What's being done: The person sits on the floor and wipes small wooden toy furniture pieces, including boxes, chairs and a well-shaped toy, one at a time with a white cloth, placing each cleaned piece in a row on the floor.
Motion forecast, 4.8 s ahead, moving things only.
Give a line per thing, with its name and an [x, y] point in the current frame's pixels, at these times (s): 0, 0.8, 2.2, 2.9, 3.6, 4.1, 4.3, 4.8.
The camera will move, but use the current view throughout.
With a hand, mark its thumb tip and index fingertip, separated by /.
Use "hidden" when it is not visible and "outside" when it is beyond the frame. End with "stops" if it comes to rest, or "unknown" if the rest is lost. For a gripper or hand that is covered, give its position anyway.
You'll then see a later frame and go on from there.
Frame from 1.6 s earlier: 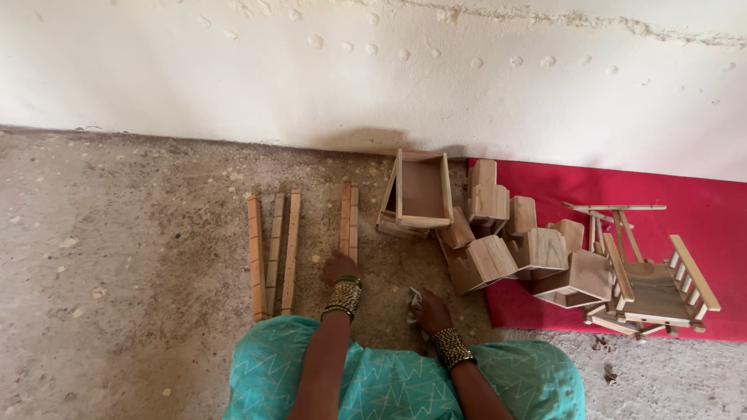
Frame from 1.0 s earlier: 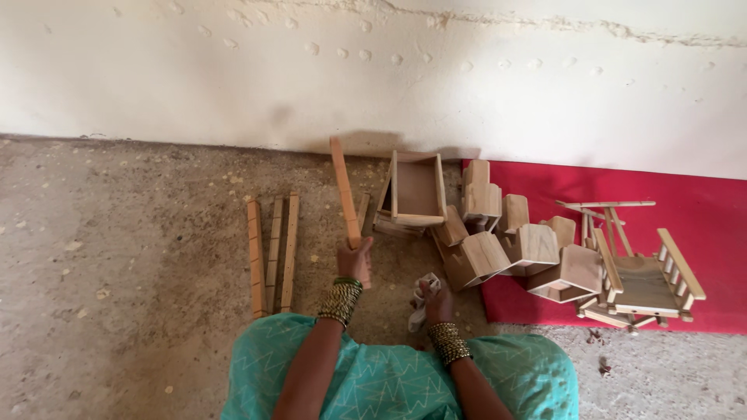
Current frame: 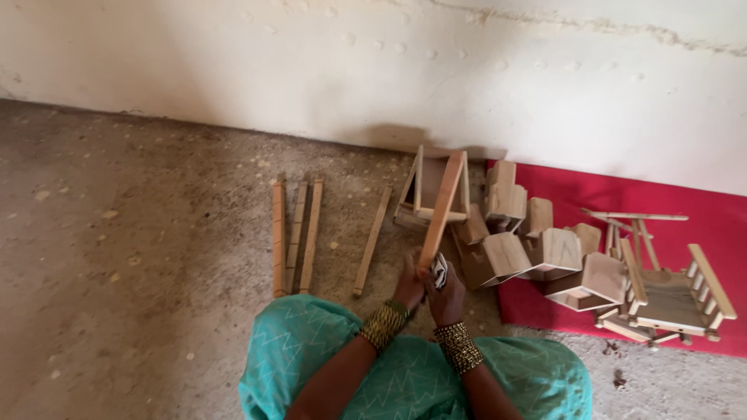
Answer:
white cloth: [439, 272] [432, 293] [424, 298] [436, 298] [434, 278] [554, 280] [515, 257] [418, 303]
reddish notched wooden stick: [440, 215] [263, 240] stops
tan notched wooden stick: [372, 240] [372, 240] [372, 240] [376, 228] [415, 230] [527, 303] [503, 276] [385, 233]
orange notched wooden stick: [279, 238] [279, 238] [278, 223] stops
pale notched wooden stick: [312, 236] [312, 236] [296, 219] stops
left hand: [432, 262]/[427, 252] [298, 259]/[250, 252] [296, 264]/[297, 246] [369, 252]/[357, 256] [422, 284]/[407, 268] [471, 344]/[463, 353] [444, 290]/[454, 299] [401, 245]/[403, 241]
right hand: [424, 271]/[439, 256] [423, 292]/[431, 283] [418, 301]/[425, 293] [436, 285]/[432, 283] [429, 278]/[429, 265] [574, 269]/[563, 263] [491, 264]/[494, 275] [400, 298]/[411, 285]

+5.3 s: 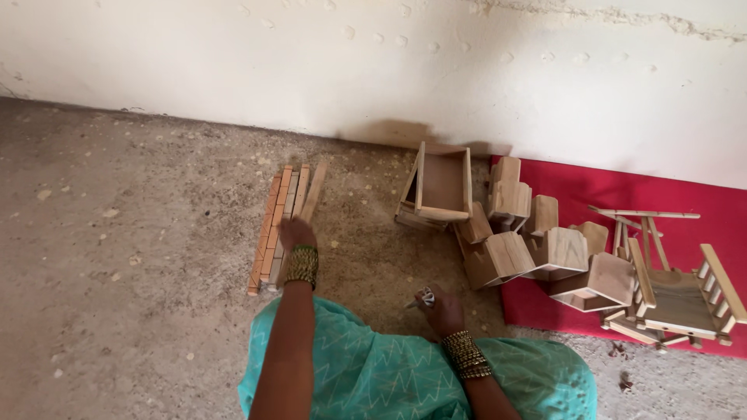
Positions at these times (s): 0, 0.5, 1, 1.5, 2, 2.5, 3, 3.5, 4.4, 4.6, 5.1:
white cloth: [425, 299] [424, 298] [419, 296] [435, 288] [393, 290] [394, 281] [451, 248] [421, 276] [512, 284] [493, 273] [396, 283]
tan notched wooden stick: [309, 208] [305, 221] [302, 234] stops
shallow wooden tray: [444, 182] [444, 182] [444, 181] [402, 210] [436, 275] [426, 261] [410, 265] [395, 233] [442, 278] [436, 270] [423, 258]
left hand: [307, 221]/[293, 217] [301, 218]/[292, 218] [442, 218]/[448, 192] [374, 219]/[380, 226] [376, 270]/[393, 280] [367, 268]/[388, 272] [366, 274]/[385, 266] [408, 272]/[398, 259] [399, 264]/[399, 250] [400, 262]/[399, 257] [390, 254]/[379, 245]
right hand: [415, 297]/[423, 294] [415, 298]/[422, 296] [409, 297]/[417, 292] [423, 279]/[425, 279] [385, 294]/[394, 261] [390, 285]/[392, 262] [442, 249]/[470, 231] [415, 270]/[402, 276] [501, 281]/[514, 264] [474, 277]/[493, 248] [402, 303]/[392, 283]

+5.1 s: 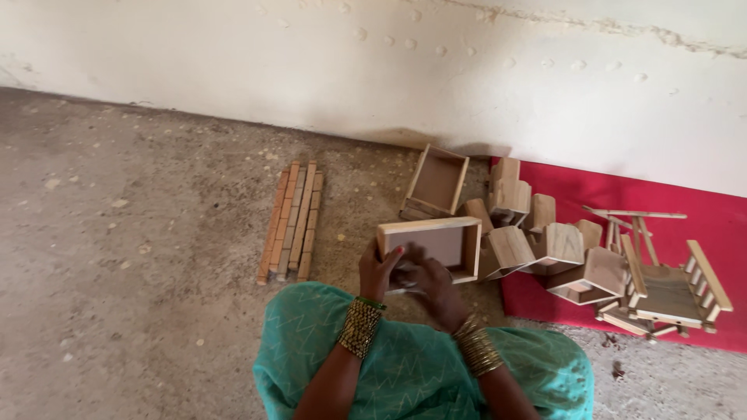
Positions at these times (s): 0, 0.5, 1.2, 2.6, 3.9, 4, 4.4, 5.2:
white cloth: [404, 275] [474, 274] [453, 282] [401, 244] [431, 263] [434, 252] [418, 269] [468, 280]
shallow wooden tray: [430, 252] [313, 205] [294, 225] stops
shallow wooden tray: [437, 181] [437, 181] [437, 181] [438, 254] [398, 229] [403, 228] [404, 233] [313, 210]
left hand: [399, 247]/[387, 239] [289, 220]/[295, 249] [348, 202]/[309, 188] [367, 252]/[391, 258] [344, 247]/[360, 242] [361, 244]/[367, 242] [397, 257]/[412, 249] [295, 193]/[268, 188]
right hand: [409, 294]/[400, 275] [470, 273]/[476, 262] [451, 278]/[456, 270] [396, 266]/[397, 241] [432, 257]/[436, 244] [426, 251]/[440, 234] [406, 273]/[412, 257] [466, 283]/[470, 269]

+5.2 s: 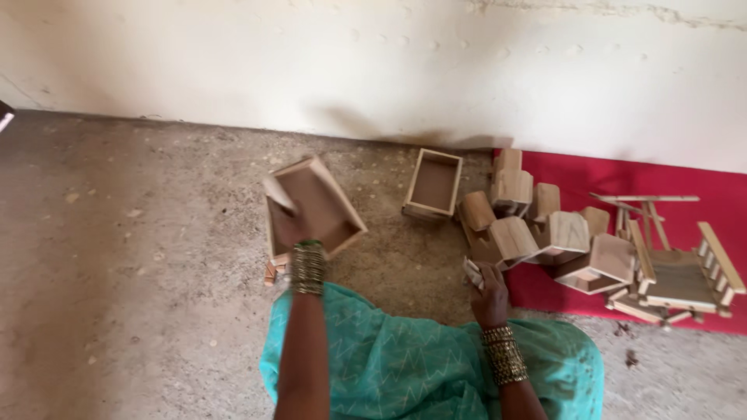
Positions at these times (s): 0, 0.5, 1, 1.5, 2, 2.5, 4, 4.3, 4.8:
white cloth: [473, 273] [469, 279] [466, 281] [462, 284] [453, 284] [446, 285] [466, 227] [483, 255] [432, 275]
shallow wooden tray: [315, 210] [286, 217] [287, 211] [290, 212] [298, 222] stops
shallow wooden tray: [434, 182] [434, 182] [434, 182] [434, 182] [434, 182] [460, 179] [420, 244] [435, 247] [420, 234]
left hand: [298, 195]/[272, 191] [264, 201]/[257, 207] [263, 200]/[260, 221] [274, 217]/[263, 227] [408, 214]/[404, 195] [435, 231]/[430, 223] [355, 251]/[377, 249] [341, 239]/[355, 236] [392, 253]/[375, 225]
right hand: [471, 276]/[474, 261] [465, 281]/[471, 267] [462, 285]/[468, 270] [460, 288]/[466, 273] [453, 290]/[450, 269] [444, 288]/[442, 271] [465, 215]/[472, 217] [486, 225]/[483, 242] [425, 264]/[426, 258]

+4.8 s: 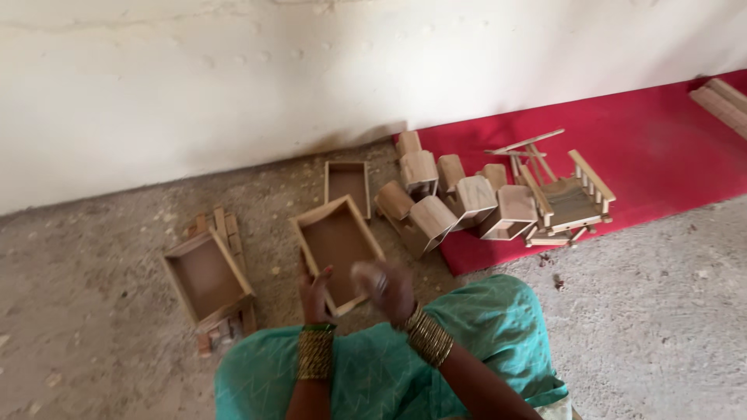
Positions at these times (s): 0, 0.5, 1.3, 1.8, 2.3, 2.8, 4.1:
white cloth: [371, 278] [353, 244] [385, 245] [423, 257] [421, 260] [412, 268] [385, 258]
shallow wooden tray: [340, 253] [353, 251] [337, 249] [203, 263] [197, 269] stops
shallow wooden tray: [348, 187] [348, 187] [348, 187] [348, 187] [348, 187] [348, 187] [345, 255]
left hand: [329, 268]/[304, 246] [348, 263]/[314, 238] [327, 259]/[292, 244] [179, 278]/[173, 281] [162, 281]/[165, 287] [200, 253]/[162, 242] [300, 269]/[314, 258]
right hand: [362, 270]/[360, 264] [353, 278]/[346, 257] [393, 248]/[395, 237] [428, 253]/[429, 245] [427, 257]/[427, 249] [420, 262]/[416, 251] [389, 284]/[388, 267]

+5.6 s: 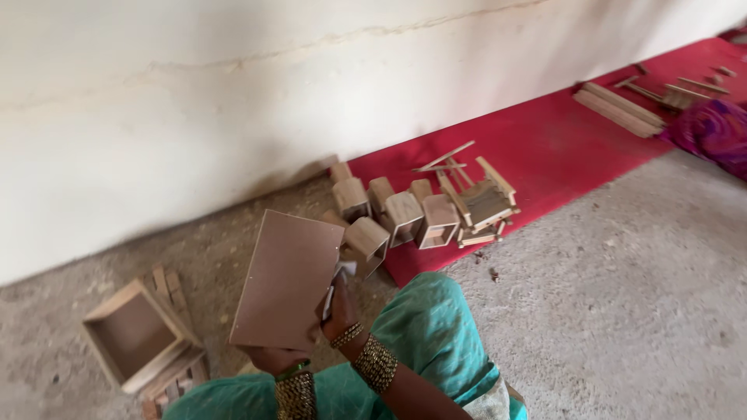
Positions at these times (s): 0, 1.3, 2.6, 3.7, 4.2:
white cloth: [336, 286] [269, 317] [176, 313] [358, 218] [337, 240]
shallow wooden tray: [287, 280] [287, 312] [125, 330] stops
wooden toy holder with compartments: [363, 241] [363, 241] [363, 241] [355, 241] [327, 262]
left hand: [279, 321]/[251, 321] [244, 316]/[235, 304] [95, 383]/[119, 382] [127, 342]/[85, 354] [331, 298]/[297, 271]
right hand: [348, 267]/[337, 267] [278, 336]/[264, 322] [179, 320]/[185, 309] [352, 235]/[358, 215] [322, 267]/[339, 237]

